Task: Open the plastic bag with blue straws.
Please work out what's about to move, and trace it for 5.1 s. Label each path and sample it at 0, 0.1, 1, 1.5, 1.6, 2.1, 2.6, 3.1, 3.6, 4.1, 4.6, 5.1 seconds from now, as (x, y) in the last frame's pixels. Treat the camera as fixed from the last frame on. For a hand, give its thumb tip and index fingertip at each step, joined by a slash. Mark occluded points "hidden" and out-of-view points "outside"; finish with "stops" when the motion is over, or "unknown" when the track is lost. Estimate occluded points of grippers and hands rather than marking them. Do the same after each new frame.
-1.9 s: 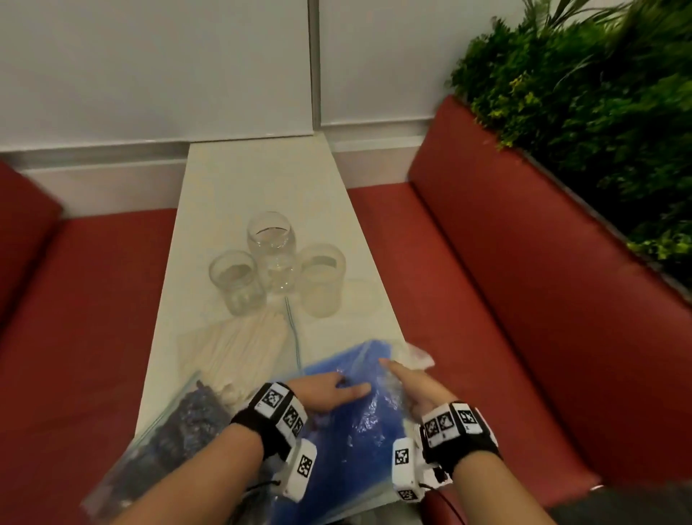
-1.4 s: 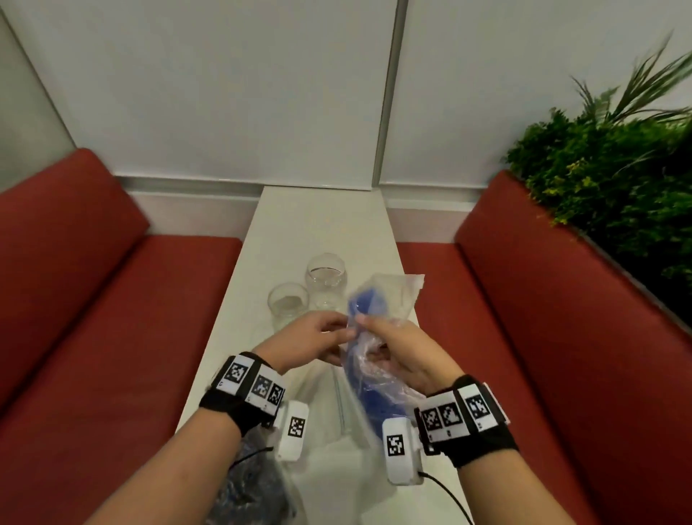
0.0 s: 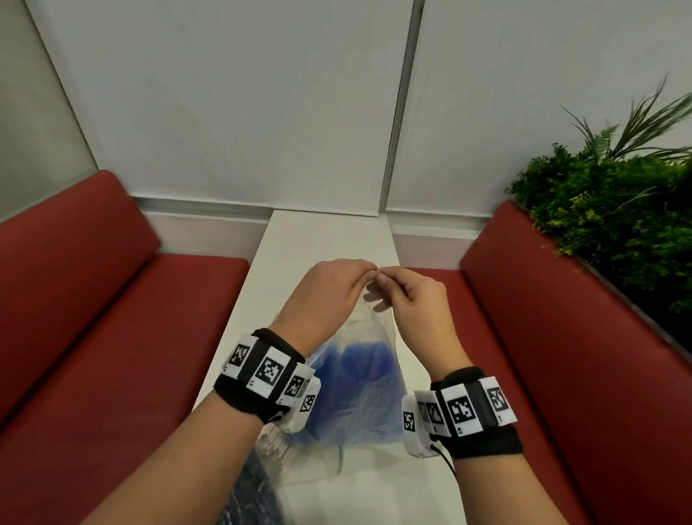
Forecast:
clear plastic bag of blue straws: (351, 379) (351, 381) (367, 354) (398, 351) (393, 348) (382, 355) (358, 385) (359, 397) (377, 399) (368, 397) (367, 403) (357, 407)
left hand: (373, 270)/(380, 264) (378, 276)/(381, 272) (359, 291)/(358, 294) (341, 318)/(341, 298) (370, 315)/(374, 310) (385, 294)/(376, 307) (349, 297)/(339, 276) (333, 321)/(344, 326) (344, 367)/(361, 329) (333, 346)/(346, 345) (373, 390)/(371, 368) (324, 336)/(331, 361)
right hand: (381, 278)/(368, 280) (385, 277)/(372, 283) (426, 252)/(421, 253) (462, 252)/(454, 255) (448, 246)/(440, 250) (389, 270)/(409, 263) (420, 336)/(421, 324) (363, 395)/(387, 335) (408, 380)/(390, 373) (402, 389)/(399, 374) (384, 361)/(372, 359) (372, 377)/(376, 373)

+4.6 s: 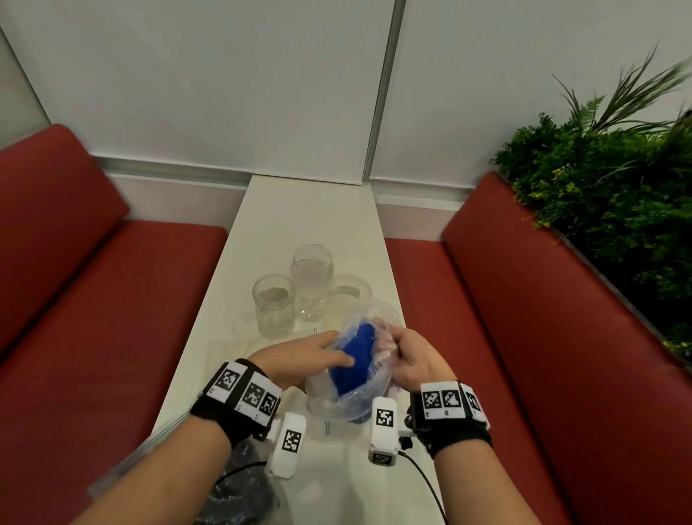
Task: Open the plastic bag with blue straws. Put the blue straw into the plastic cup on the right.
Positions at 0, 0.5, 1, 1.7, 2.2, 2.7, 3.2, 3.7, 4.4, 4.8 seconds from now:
clear plastic bag of blue straws: (351, 370) (341, 374) (347, 378) (341, 392) (347, 397) (348, 385) (359, 373) (347, 381) (330, 375) (329, 377)
left hand: (358, 357)/(356, 336) (308, 305)/(315, 330) (321, 360)/(345, 335) (316, 338)/(322, 353) (335, 339)/(345, 344) (348, 332)/(325, 348) (351, 361)/(350, 365) (331, 349)/(332, 342) (303, 321)/(314, 334) (303, 320)/(309, 338)
right hand: (369, 330)/(357, 327) (357, 345)/(360, 341) (363, 347)/(354, 336) (363, 351)/(349, 360) (365, 341)/(353, 356) (390, 360)/(379, 358) (388, 355)/(379, 328) (359, 385)/(367, 341) (352, 354)/(355, 329) (355, 356)/(353, 345)

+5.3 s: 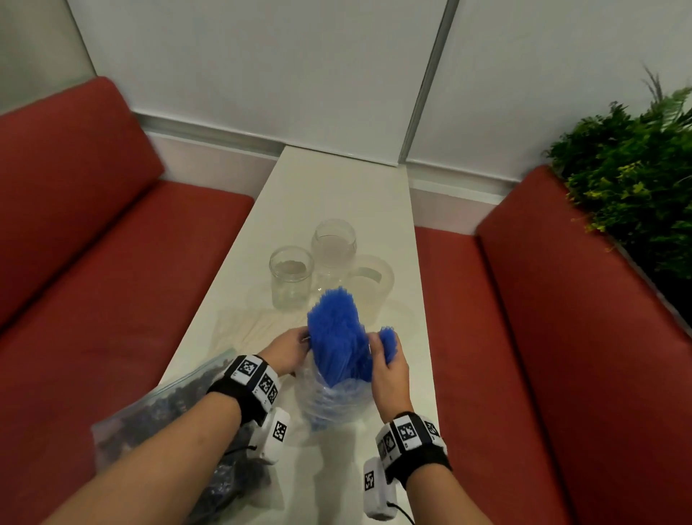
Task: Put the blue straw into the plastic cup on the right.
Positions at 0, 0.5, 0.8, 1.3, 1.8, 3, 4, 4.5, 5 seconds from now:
clear plastic bag of blue straws: (335, 370) (312, 361) (305, 365) (313, 376) (328, 374) stops
bunch of blue straws: (384, 352) (341, 344) (320, 347) (314, 348) (326, 312) (353, 271) (350, 279) (389, 225) (368, 279)
left hand: (310, 342)/(321, 338) (275, 290)/(292, 307) (273, 298)/(275, 319) (265, 329)/(272, 325) (284, 286)/(296, 288) (338, 309)/(344, 321) (333, 321)/(336, 331) (265, 266)/(276, 274) (280, 306)/(274, 329)
right hand: (370, 334)/(366, 342) (333, 335)/(334, 346) (312, 343)/(320, 343) (307, 344)/(311, 346) (311, 298)/(314, 301) (332, 230)/(349, 251) (322, 257)/(335, 275) (374, 203)/(378, 221) (362, 245)/(376, 241)

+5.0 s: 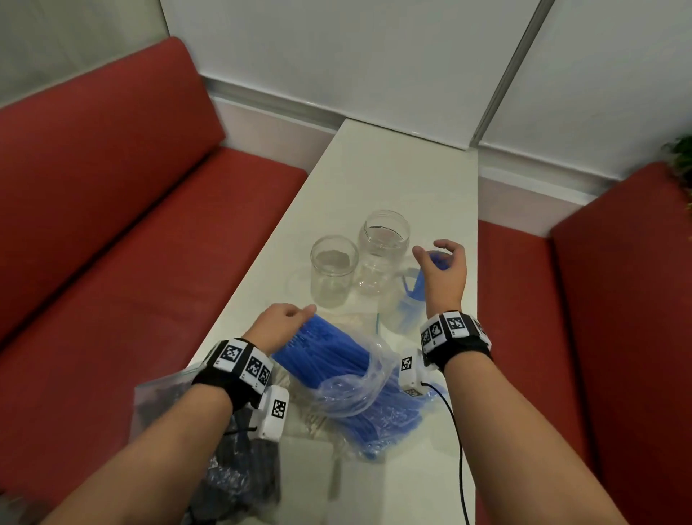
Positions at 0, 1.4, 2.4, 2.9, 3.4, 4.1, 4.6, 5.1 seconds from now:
bunch of blue straws: hidden (335, 316) (392, 244) (402, 243) (408, 279) (410, 277) (412, 277) (484, 212)
left hand: (315, 305)/(307, 327) (305, 277)/(322, 291) (333, 280)/(361, 301) (370, 283)/(391, 296) (378, 303)/(388, 316) (384, 305)/(386, 319) (390, 319)/(392, 330) (347, 287)/(359, 303)
right hand: (416, 249)/(434, 245) (324, 316)/(322, 304) (395, 183)/(404, 172) (368, 200)/(383, 209) (378, 218)/(397, 240) (376, 232)/(392, 257) (373, 243)/(394, 266) (453, 173)/(461, 204)

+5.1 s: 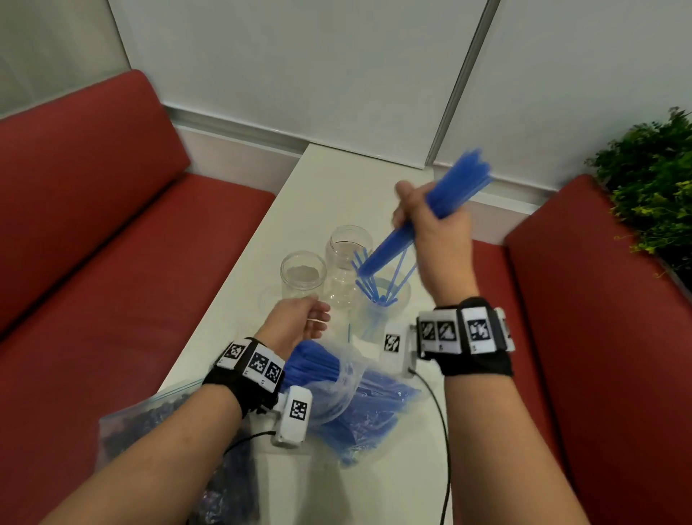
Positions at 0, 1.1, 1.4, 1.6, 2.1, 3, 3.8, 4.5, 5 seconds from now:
bunch of blue straws: (422, 217) (386, 299) hidden hidden hidden hidden hidden hidden hidden
bunch of blue straws: hidden hidden hidden hidden (357, 291) (360, 275) (450, 172) hidden hidden
left hand: (316, 297)/(328, 311) (307, 355)/(302, 351) (299, 354)/(296, 346) (285, 345)/(279, 344) (303, 236)/(311, 238) (343, 312)/(342, 325) (321, 298)/(327, 317) (314, 367)/(324, 364) (310, 358)/(307, 350)
right hand: (397, 186)/(406, 212) (382, 251)/(399, 243) (392, 238)/(406, 220) (320, 331)/(307, 304) (328, 259)/(337, 286) (329, 239)/(351, 265) (425, 129)/(432, 164) (399, 227)/(406, 232) (361, 277)/(361, 257)

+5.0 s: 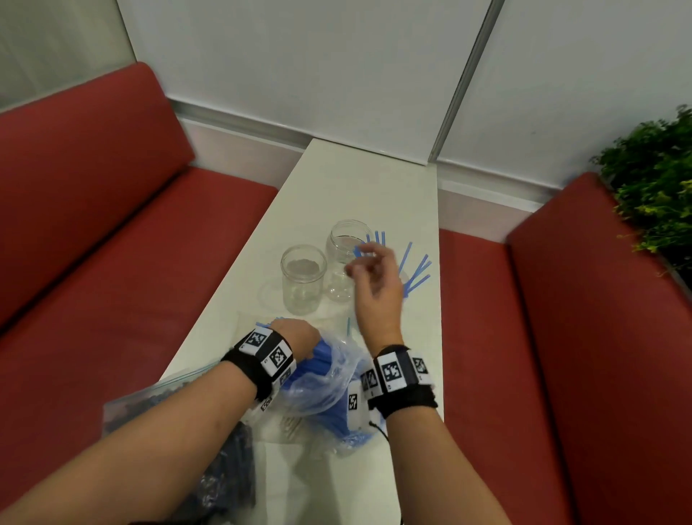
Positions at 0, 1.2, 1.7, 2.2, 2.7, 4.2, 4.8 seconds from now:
bunch of blue straws: hidden (352, 216) (353, 245) (394, 193) hidden hidden hidden
bunch of blue straws: hidden hidden hidden hidden hidden (361, 225) (345, 225)
left hand: (309, 349)/(306, 342) (321, 264)/(338, 292) (343, 293)/(336, 305) (310, 306)/(311, 315) (310, 355)/(317, 343) (315, 233)/(321, 226) (336, 277)/(341, 284)
right hand: (359, 269)/(359, 250) (317, 185)/(336, 224) (325, 211)/(345, 249) (391, 132)/(401, 174) (378, 212)/(381, 232) (336, 193)/(339, 221) (326, 172)/(334, 197)

